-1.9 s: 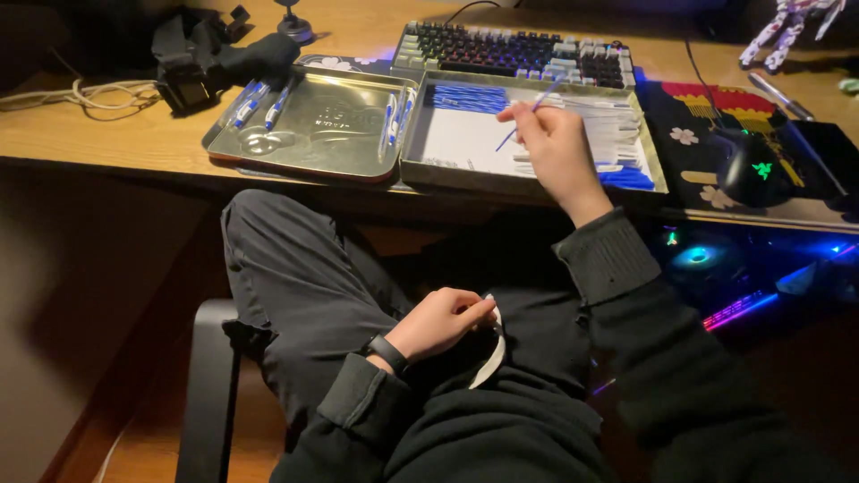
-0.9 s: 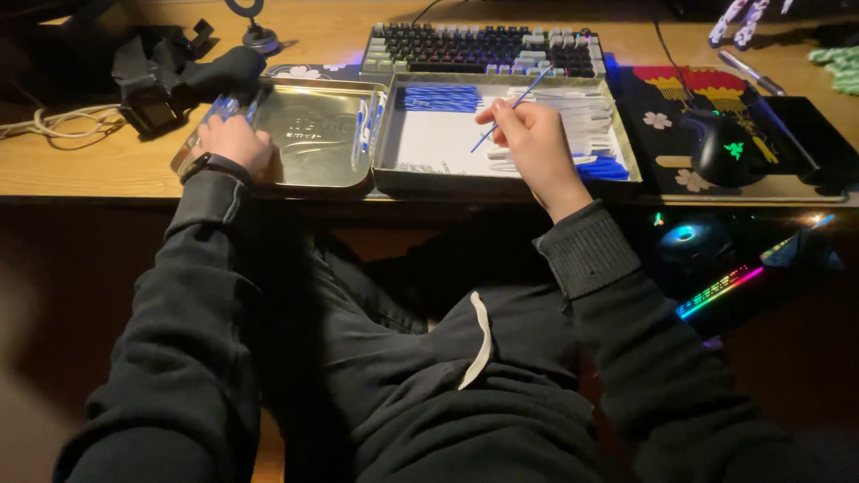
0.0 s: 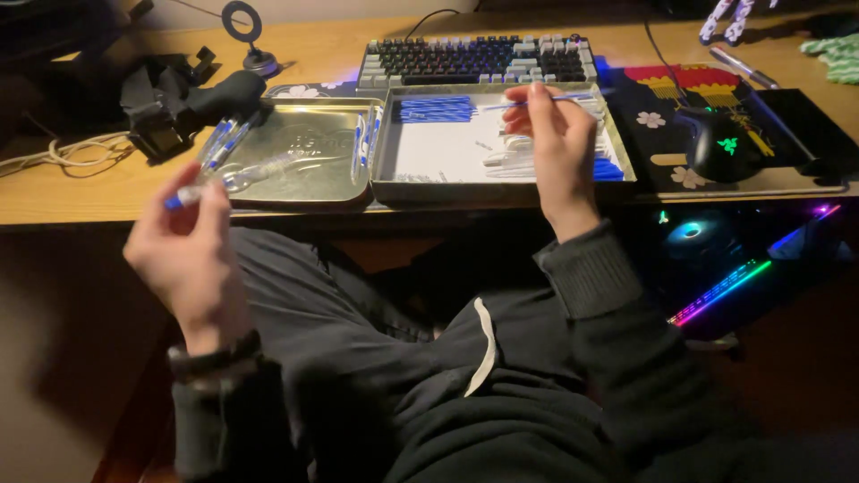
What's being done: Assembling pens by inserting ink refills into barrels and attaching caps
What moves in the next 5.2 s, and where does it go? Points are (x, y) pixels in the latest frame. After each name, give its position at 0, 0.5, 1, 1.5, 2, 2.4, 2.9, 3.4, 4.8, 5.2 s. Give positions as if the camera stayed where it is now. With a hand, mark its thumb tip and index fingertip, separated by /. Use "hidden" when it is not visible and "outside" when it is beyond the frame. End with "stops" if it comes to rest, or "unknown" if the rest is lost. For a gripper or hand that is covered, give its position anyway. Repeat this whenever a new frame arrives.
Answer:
blue ink refill: (537, 101) (472, 216) (454, 246) (472, 221) (483, 213) (510, 200) (516, 194) (495, 203) (569, 175) (637, 161)
clear pen barrel with white clip: (239, 178) (426, 243) (408, 249) (415, 254) (427, 260) (445, 257) (420, 239) (425, 252) (409, 250) (414, 250)
blue pen plunger cap: (173, 203) (370, 206) (359, 215) (390, 208) (431, 218) (454, 231) (470, 236) (457, 236) (550, 167) (603, 145)
left hand: (215, 179)/(197, 162) (405, 218)/(404, 199) (392, 226)/(383, 219) (418, 232)/(411, 221) (445, 247)/(429, 237) (459, 266)/(449, 253) (430, 249)/(433, 241) (450, 260)/(455, 247) (431, 249)/(445, 240) (435, 250)/(452, 247)
right hand: (535, 89)/(508, 99) (453, 209)/(429, 211) (420, 243)/(402, 236) (441, 222)/(426, 225) (445, 229)/(439, 220) (457, 217)/(455, 212) (473, 206)/(466, 207) (463, 219)/(455, 218) (546, 176)/(553, 174) (601, 153)/(606, 143)

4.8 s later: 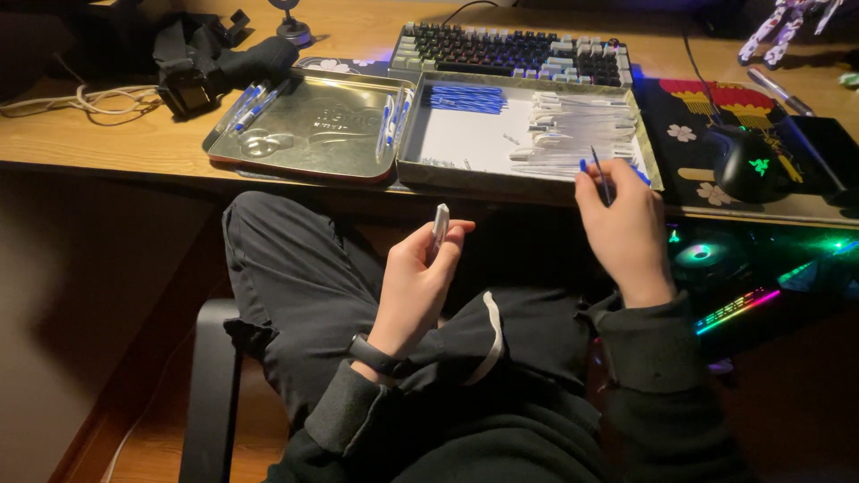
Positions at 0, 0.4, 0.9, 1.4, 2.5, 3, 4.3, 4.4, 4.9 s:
blue ink refill: (601, 177) (674, 169) (655, 180) (651, 180) (572, 190) (548, 160) hidden hidden (614, 74)
clear pen barrel with white clip: (439, 231) (444, 231) (443, 231) (448, 234) (459, 207) (490, 168) (589, 74) (599, 110) (586, 86)
blue pen plunger cap: (584, 166) (643, 149) (623, 173) hidden hidden hidden hidden hidden hidden
blue ink refill: hidden hidden hidden hidden hidden (467, 236) (457, 179) stops
left hand: (457, 234)/(472, 227) (463, 235)/(478, 234) (460, 236)/(476, 236) (471, 234)/(470, 251) (401, 204)/(441, 202) (460, 238)/(481, 246) (433, 230)/(453, 237) stops
right hand: (579, 175)/(585, 174) (639, 158)/(645, 148) (632, 179)/(628, 168) (628, 181)/(621, 175) (515, 201)/(504, 195) (486, 176)/(484, 164) (588, 86)/(588, 92) (593, 106)/(592, 123) (583, 96)/(587, 96)

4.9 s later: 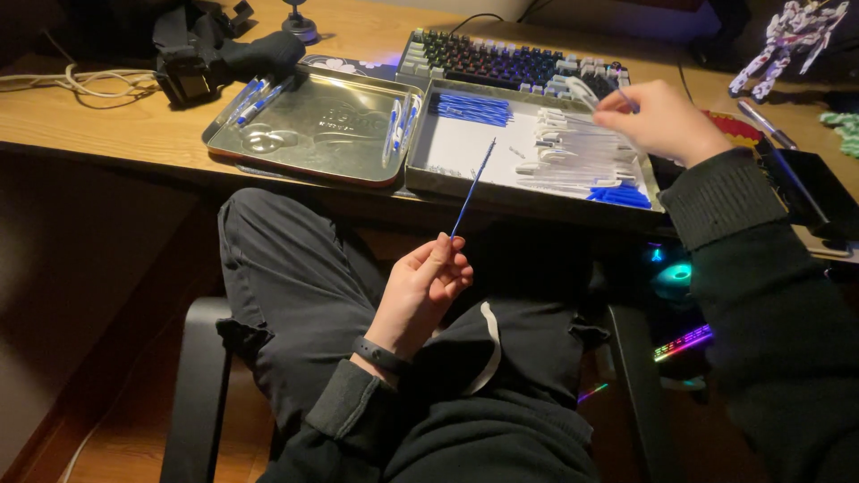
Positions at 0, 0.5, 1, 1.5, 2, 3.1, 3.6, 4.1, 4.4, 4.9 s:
blue ink refill: (625, 98) (606, 118) (551, 124) (497, 130) (443, 135) (476, 148) hidden hidden hidden (460, 86)
clear pen barrel with white clip: (597, 107) (583, 129) hidden hidden hidden hidden hidden hidden hidden hidden
blue ink refill: (474, 189) (471, 189) (471, 187) (464, 187) (452, 182) (447, 163) hidden hidden hidden hidden
left hand: (444, 239)/(462, 245) (441, 239)/(458, 245) (443, 239)/(459, 244) (441, 235)/(458, 239) (427, 229)/(446, 235) (443, 236)/(463, 235) (478, 315)/(479, 324) (477, 314)/(477, 324) (477, 314)/(478, 324) (480, 310)/(482, 318)
right hand: (595, 117)/(597, 116) (589, 143)/(590, 141) (527, 128)/(508, 127) (463, 96)/(455, 90) (433, 172)/(429, 162) (441, 180)/(429, 175) (468, 125)/(469, 133) (468, 119)/(470, 121) (470, 113)/(473, 123) (457, 102)/(464, 114)

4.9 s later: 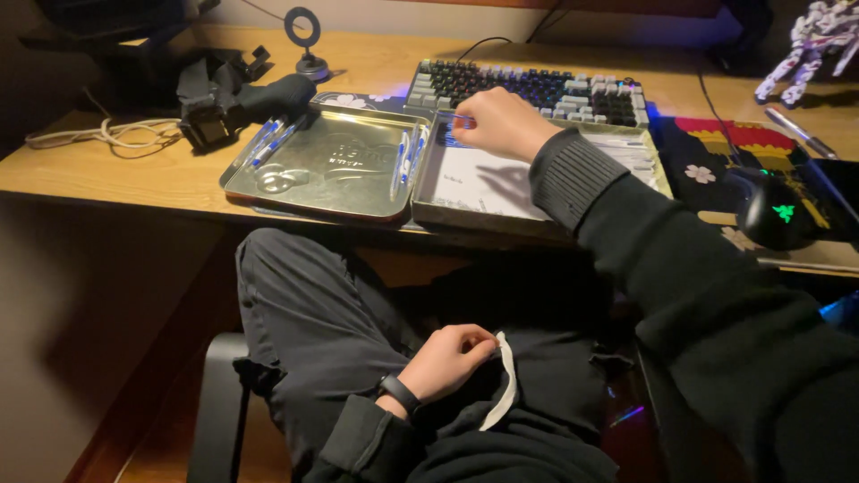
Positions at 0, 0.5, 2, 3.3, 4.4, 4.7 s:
blue ink refill: (464, 117) (509, 133) (509, 142) (515, 285) (532, 256) (569, 250)
clear pen barrel with white clip: (272, 146) (272, 146) hidden (445, 269) (485, 303) (502, 292)
blue pen plunger cap: (255, 164) (255, 164) hidden (406, 254) (495, 265) (512, 275)
left hand: (494, 342)/(497, 350) (363, 155)/(369, 143) (312, 132)/(305, 134) (446, 259)/(445, 256) (501, 296)/(492, 282) (507, 304)/(506, 296)
right hand: (462, 132)/(470, 144) (498, 118)/(474, 137) (498, 126)/(476, 148) (476, 272)/(460, 269) (489, 266)/(480, 257) (514, 249)/(502, 246)

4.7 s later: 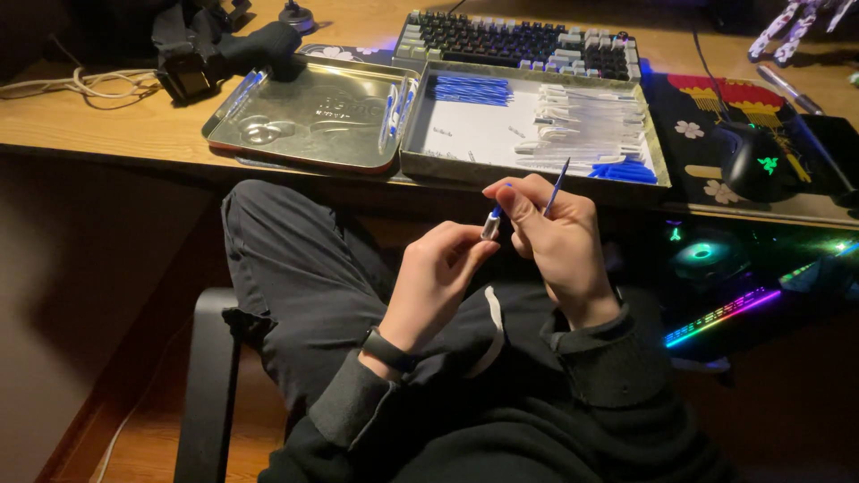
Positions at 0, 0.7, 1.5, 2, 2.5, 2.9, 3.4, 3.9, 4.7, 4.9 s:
blue ink refill: (556, 189) (596, 178) (656, 136) (650, 168) (650, 166) (673, 169) (630, 187) (584, 208) (582, 129) (595, 65)
clear pen barrel with white clip: (489, 232) (493, 238) (486, 234) (489, 237) (490, 237) (483, 231) (483, 241) (492, 223) (507, 140) (507, 91)
blue ink refill: hidden hidden hidden hidden hidden hidden hidden hidden (485, 226) (481, 206)
left hand: (493, 247)/(492, 239) (496, 253)/(495, 245) (489, 250)/(490, 246) (493, 252)/(492, 249) (492, 253)/(493, 248) (484, 248)/(489, 240) (477, 227)/(470, 202) (463, 216)/(467, 208) (496, 247)/(498, 238) (483, 243)/(487, 235)
right hand: (501, 189)/(489, 186) (589, 171)/(586, 186) (627, 130)/(626, 120) (623, 171)/(622, 163) (628, 174)/(626, 172) (648, 159)/(643, 167) (492, 233)/(476, 227) (527, 237)/(515, 223) (501, 145)/(499, 135) (505, 87)/(499, 85)

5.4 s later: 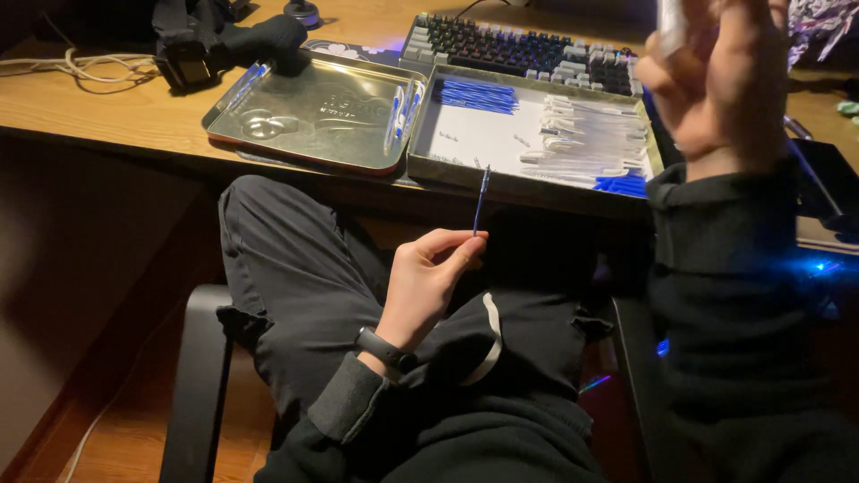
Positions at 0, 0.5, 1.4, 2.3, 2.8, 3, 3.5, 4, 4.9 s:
blue ink refill: hidden hidden (634, 91) (519, 117) (475, 128) (474, 126) (477, 121) hidden hidden
clear pen barrel with white clip: (670, 24) (632, 66) hidden hidden hidden hidden hidden hidden hidden
blue ink refill: (481, 200) (482, 201) (486, 202) (468, 190) (468, 187) (466, 190) (454, 193) hidden hidden
left hand: (480, 244)/(486, 238) (481, 244)/(486, 237) (482, 246)/(487, 243) (470, 236)/(472, 230) (468, 234)/(471, 229) (468, 234)/(471, 230) (460, 231)/(468, 226) (475, 249)/(481, 229) (476, 300)/(474, 317)
right hand: outside (622, 99)/(628, 90) (579, 109)/(576, 125) (479, 130)/(469, 113) (461, 168)/(463, 155) (458, 164)/(460, 156) (467, 139)/(468, 135) (442, 161)/(434, 154) (465, 104)/(474, 109)

